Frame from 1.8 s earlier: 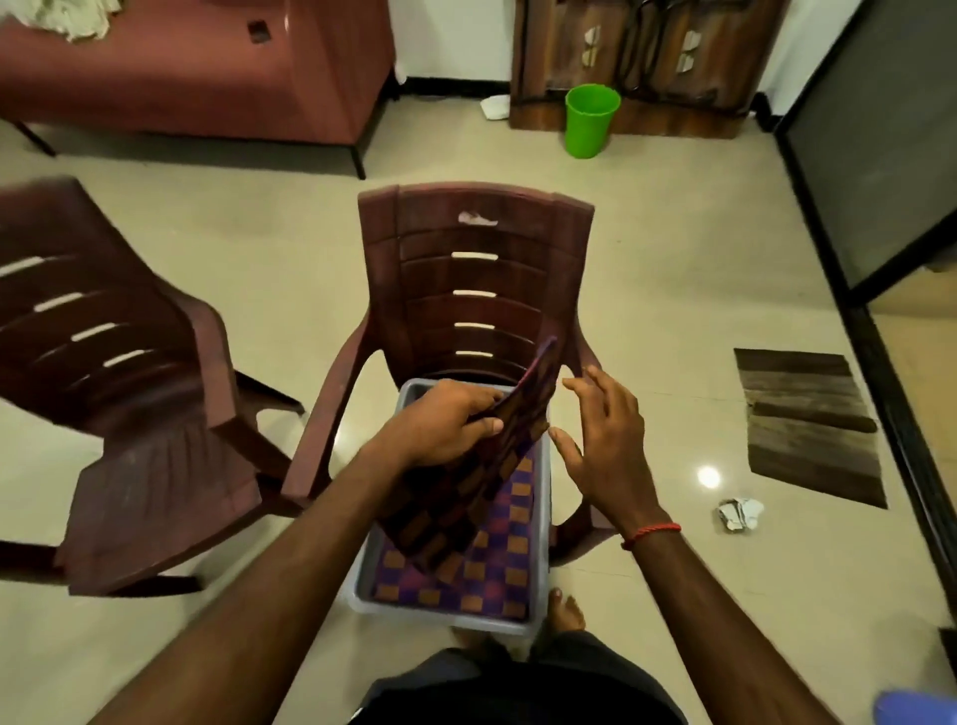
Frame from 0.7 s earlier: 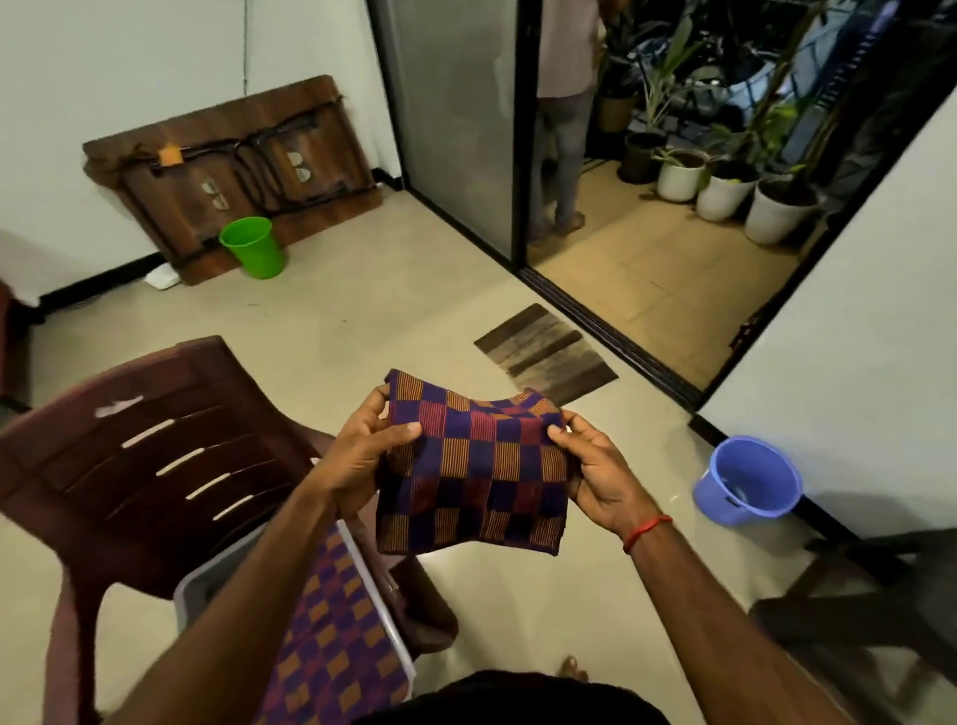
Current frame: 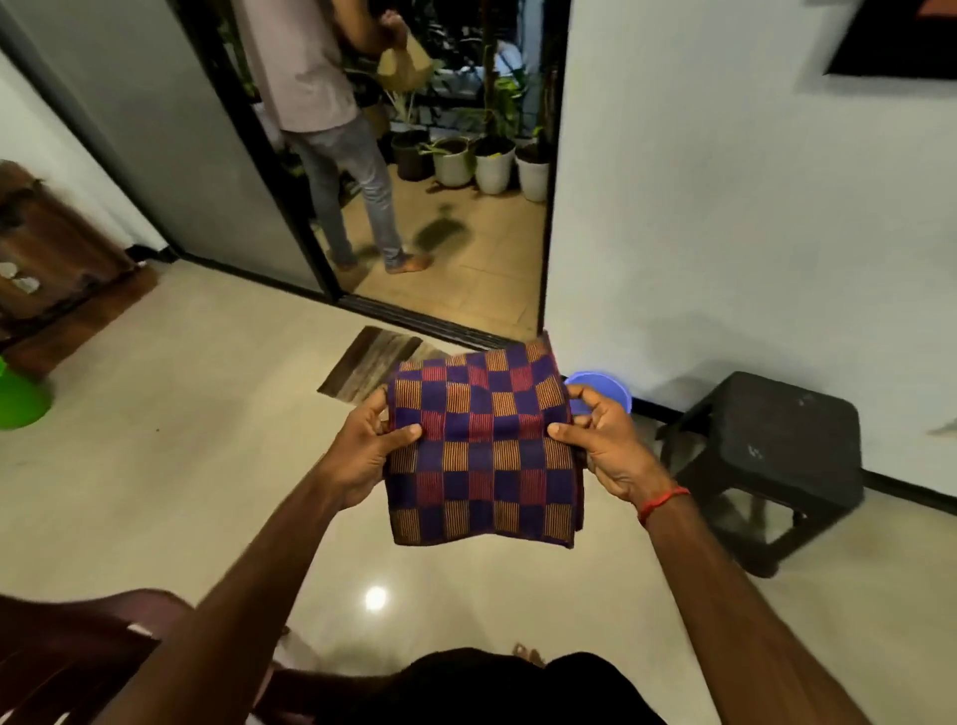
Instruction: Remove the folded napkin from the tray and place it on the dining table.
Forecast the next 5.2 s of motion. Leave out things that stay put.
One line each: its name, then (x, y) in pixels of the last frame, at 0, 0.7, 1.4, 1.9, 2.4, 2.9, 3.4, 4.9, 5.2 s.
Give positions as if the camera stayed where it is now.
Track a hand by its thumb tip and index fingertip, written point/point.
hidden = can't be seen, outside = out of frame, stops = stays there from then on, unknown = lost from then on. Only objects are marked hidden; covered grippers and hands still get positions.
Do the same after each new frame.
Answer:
purple and orange checkered napkin: (481, 445) (622, 378) (790, 493) outside outside outside outside hidden hidden
left hand: (420, 430)/(420, 394) (569, 317)/(584, 326) (760, 391)/(776, 418) outside outside outside outside unknown
right hand: (545, 427)/(548, 396) (720, 379)/(718, 365) (913, 544)/(932, 541) outside outside outside outside unknown

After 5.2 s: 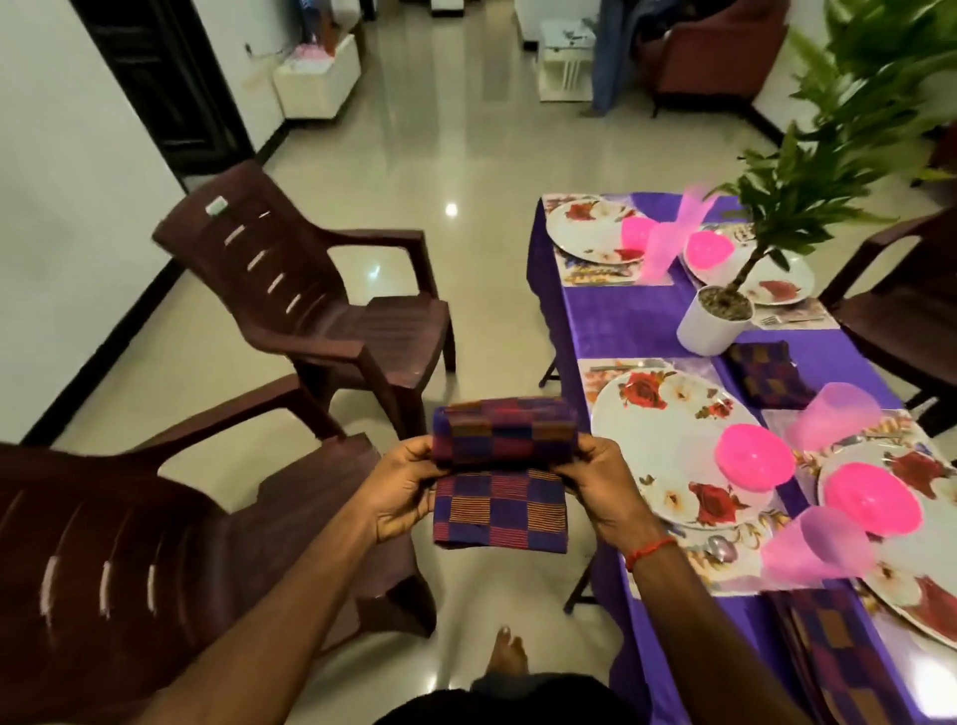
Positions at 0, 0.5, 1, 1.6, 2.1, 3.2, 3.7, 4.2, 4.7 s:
purple and orange checkered napkin: (504, 471) (552, 405) (578, 325) (565, 241) (604, 232) (658, 273) (655, 274) (658, 263) (658, 256)
left hand: (453, 472)/(468, 451) (516, 381)/(528, 386) (548, 292)/(563, 308) (552, 242)/(562, 230) (590, 244)/(600, 223) (625, 280)/(644, 278) (623, 285)/(649, 277) (621, 277)/(646, 273) (616, 225)/(628, 226)
right hand: (543, 461)/(533, 437) (590, 399)/(581, 393) (624, 341)/(611, 325) (594, 254)/(611, 252) (623, 262)/(629, 253) (630, 310)/(657, 303) (635, 299)/(652, 301) (640, 282)/(650, 287) (618, 235)/(626, 235)

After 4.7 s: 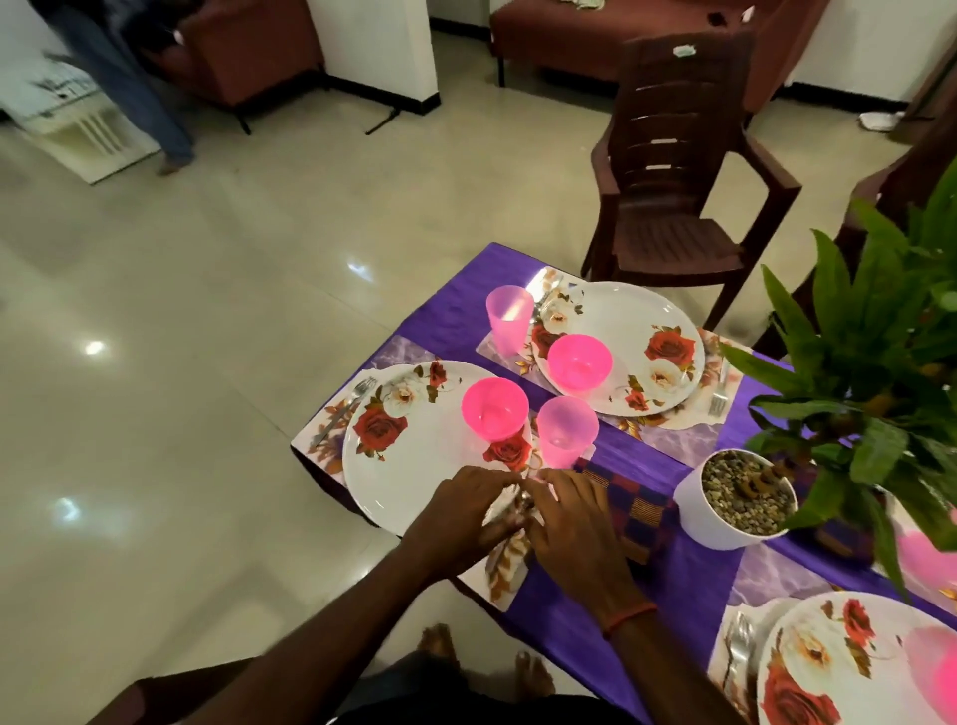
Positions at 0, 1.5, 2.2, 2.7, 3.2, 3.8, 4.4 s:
left hand: (526, 514)/(520, 475) (183, 370)/(188, 356) (216, 262)/(230, 252) (252, 209)/(272, 192) (363, 152)/(383, 137) (468, 121)/(494, 110) (564, 118)/(599, 121)
right hand: (532, 513)/(529, 488) (204, 377)/(216, 355) (238, 268)/(258, 253) (258, 202)/(286, 182) (368, 147)/(397, 139) (468, 116)/(501, 122) (561, 112)/(592, 124)

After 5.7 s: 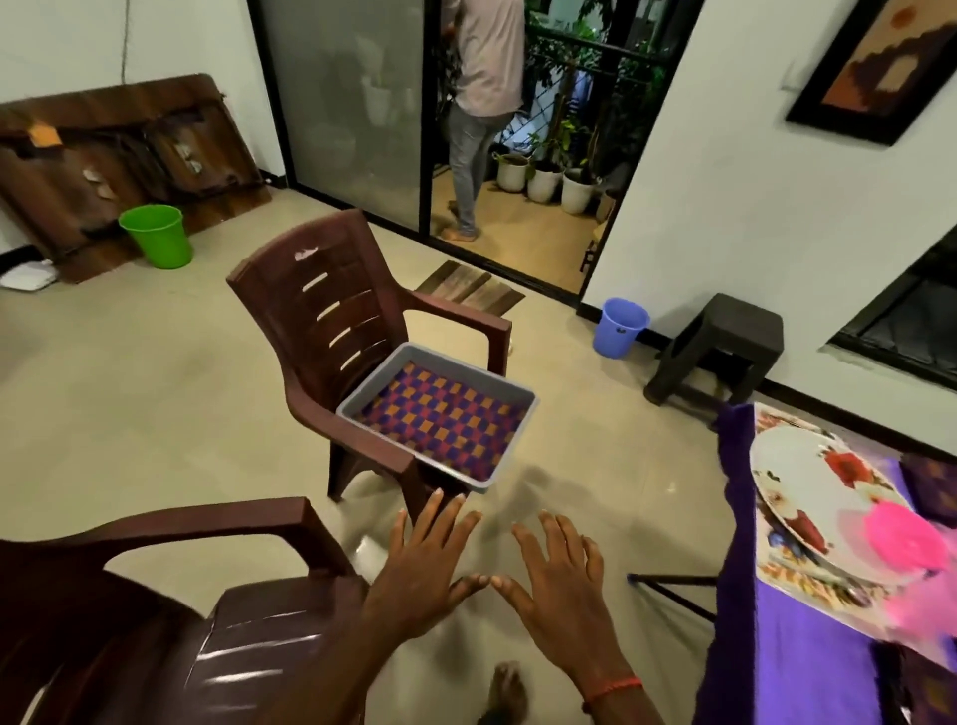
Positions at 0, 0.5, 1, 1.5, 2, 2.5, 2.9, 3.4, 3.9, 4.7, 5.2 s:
purple and orange checkered napkin: (443, 419) (443, 419) (443, 419) (440, 413) (439, 444) (440, 431) (436, 364) (426, 299) (449, 283) (521, 264) (575, 282)
left hand: (490, 575)/(474, 516) (512, 452)/(487, 423) (484, 405)/(461, 388) (459, 407)/(438, 400) (446, 421)/(430, 414) (435, 407)/(429, 410) (437, 345)/(436, 343) (432, 236)/(428, 244) (428, 205)/(453, 197) (487, 226)/(489, 214) (536, 224)/(549, 215)
right hand: (496, 573)/(513, 519) (523, 468)/(524, 434) (489, 398)/(486, 381) (459, 393)/(455, 383) (454, 412)/(447, 407) (446, 395)/(444, 393) (440, 337)/(437, 327) (487, 304)/(482, 312) (484, 267)/(472, 271) (576, 239)/(574, 221) (646, 266)/(640, 253)

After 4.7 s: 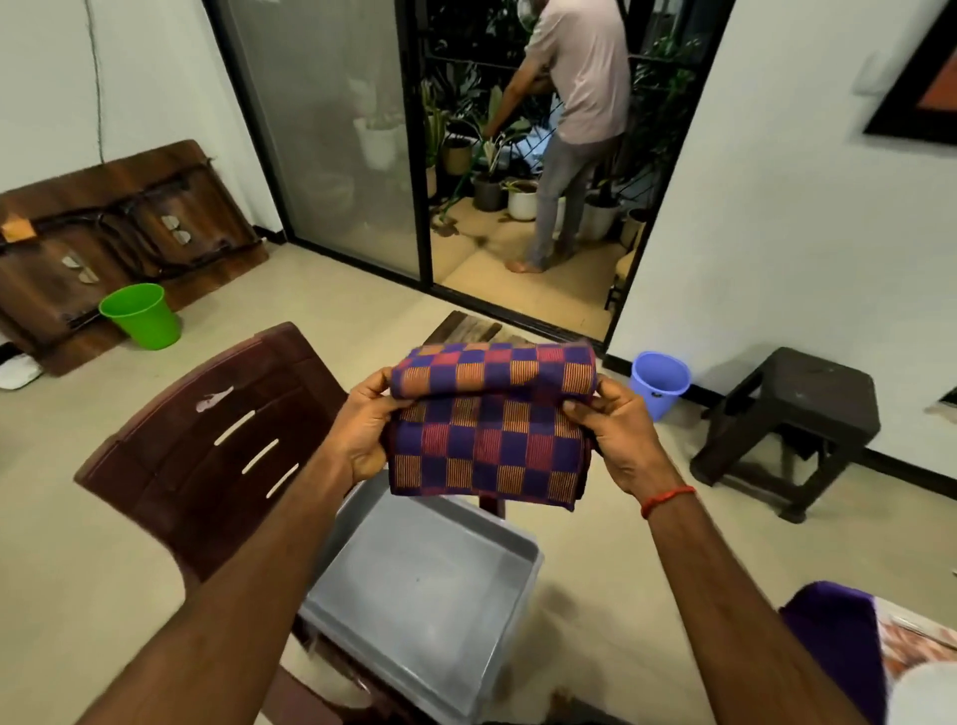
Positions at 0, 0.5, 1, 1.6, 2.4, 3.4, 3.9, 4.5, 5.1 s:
purple and orange checkered napkin: (490, 423) (582, 458) (728, 622) outside outside hidden hidden hidden hidden
left hand: (421, 396)/(424, 375) (497, 390)/(516, 378) (684, 551)/(669, 553) (827, 633)/(826, 642) outside unknown
right hand: (565, 405)/(560, 378) (685, 453)/(673, 447) (849, 583)/(853, 563) outside outside unknown

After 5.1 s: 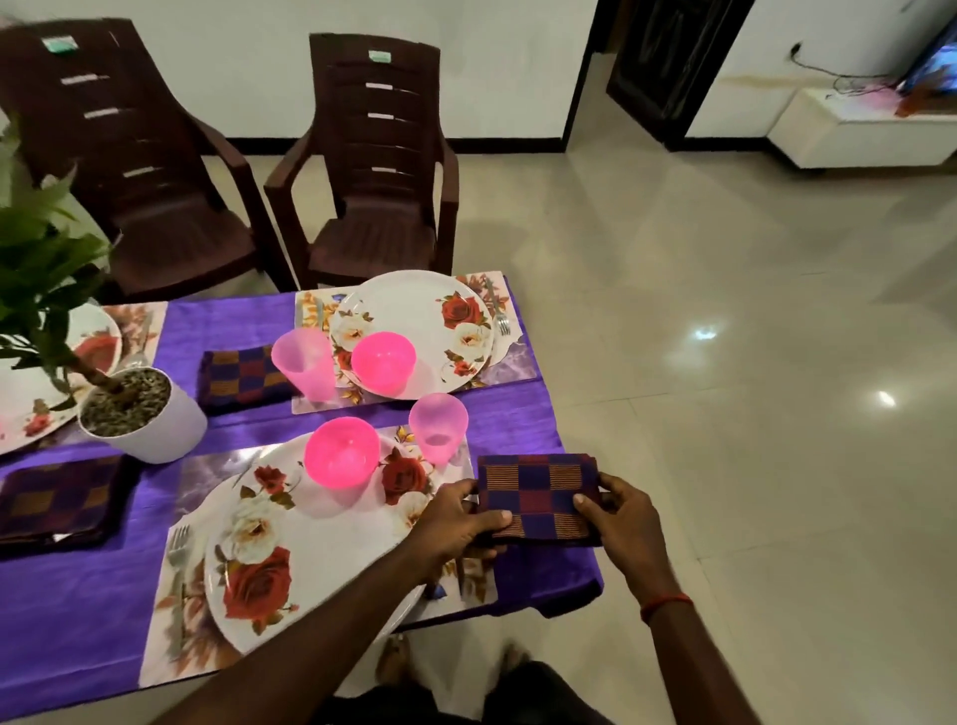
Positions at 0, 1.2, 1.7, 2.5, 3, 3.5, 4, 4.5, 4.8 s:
purple and orange checkered napkin: (537, 498) (511, 432) (508, 431) (511, 422) (502, 434) stops
left hand: (511, 518)/(500, 495) (541, 438)/(500, 416) (540, 444)/(493, 412) (539, 465)/(512, 404) (382, 494)/(358, 422) (238, 564)/(216, 530) (216, 575)/(206, 554) (207, 578)/(202, 549) (208, 578)/(197, 557)
right hand: (577, 498)/(586, 473) (542, 430)/(541, 397) (540, 433)/(545, 393) (516, 439)/(520, 400) (452, 458)/(462, 431) (415, 550)/(424, 531) (415, 569)/(423, 553) (412, 574)/(418, 556) (419, 559)/(431, 540)

